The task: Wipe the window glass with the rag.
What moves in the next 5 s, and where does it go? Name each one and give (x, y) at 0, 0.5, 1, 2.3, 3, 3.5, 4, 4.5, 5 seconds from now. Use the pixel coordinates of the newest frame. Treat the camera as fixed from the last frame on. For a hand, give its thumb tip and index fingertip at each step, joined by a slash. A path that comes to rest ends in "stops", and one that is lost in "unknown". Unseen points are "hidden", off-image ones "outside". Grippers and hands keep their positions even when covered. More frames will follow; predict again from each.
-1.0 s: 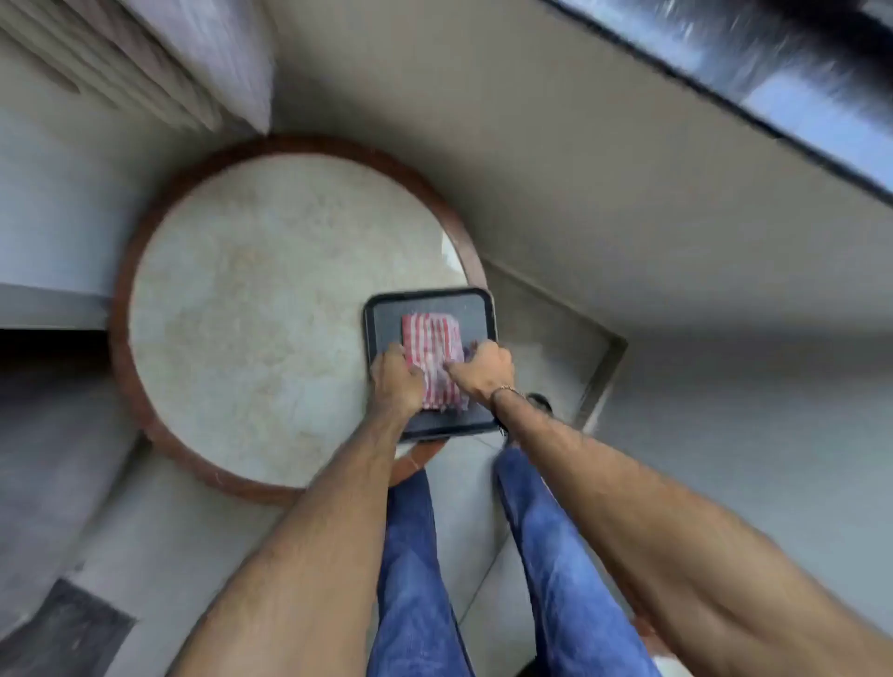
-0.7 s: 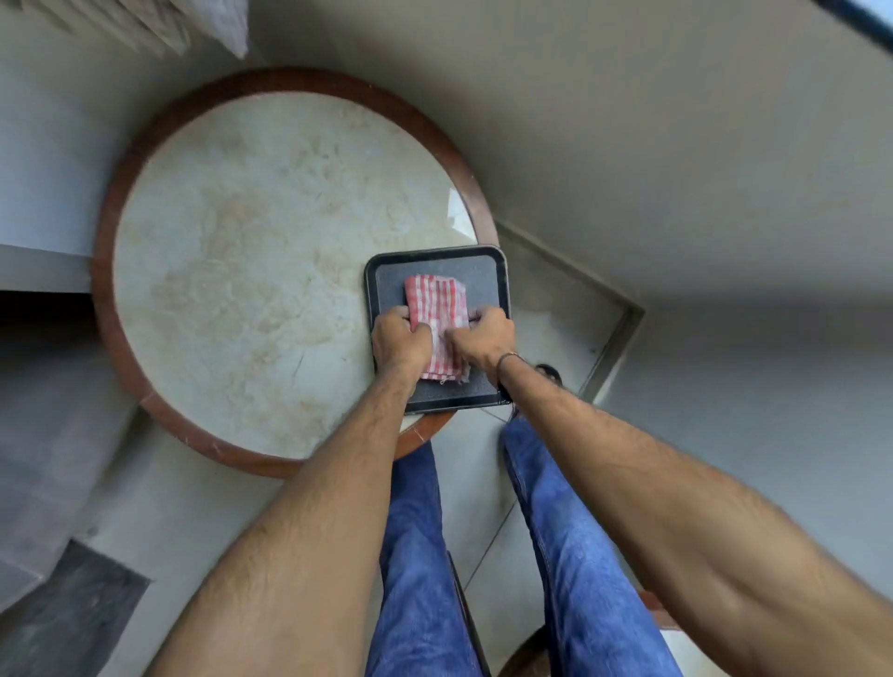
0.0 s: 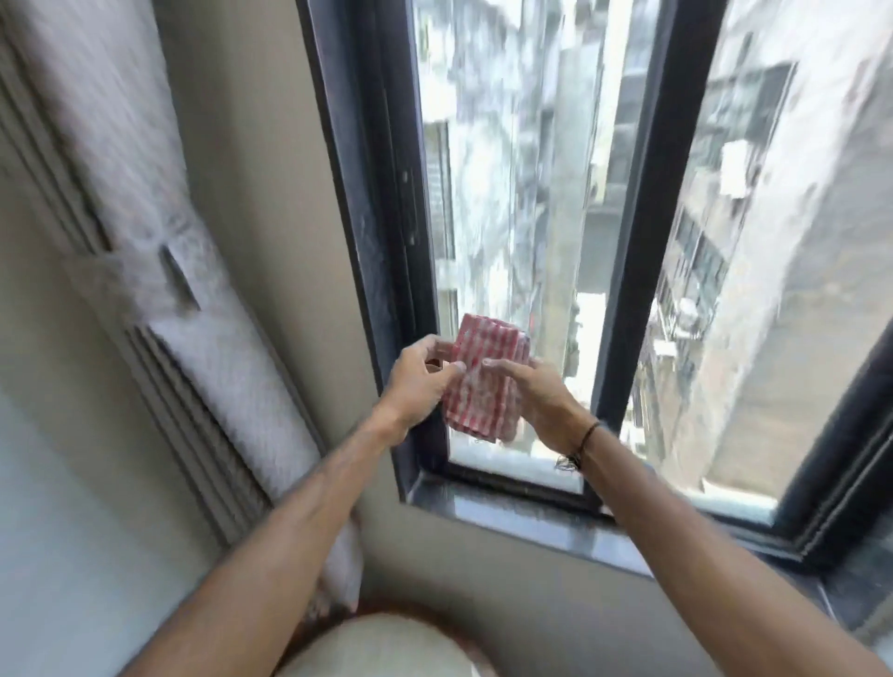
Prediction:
red and white checkered rag: (484, 377) (581, 43) (524, 107) outside (868, 32) outside (862, 37) (831, 107) (790, 144)
left hand: (466, 364)/(466, 356) (415, 81)/(398, 36) (423, 89)/(386, 26) (422, 96)/(382, 30) (583, 55)/outside outside outside (734, 1)/outside (728, 5)/outside
right hand: (485, 365)/(481, 363) (570, 85)/(581, 35) (519, 142)/(488, 80) (481, 27)/outside (848, 40)/(886, 0) (793, 46)/outside (802, 77)/(832, 5) (821, 132)/(815, 80) (774, 166)/(758, 123)

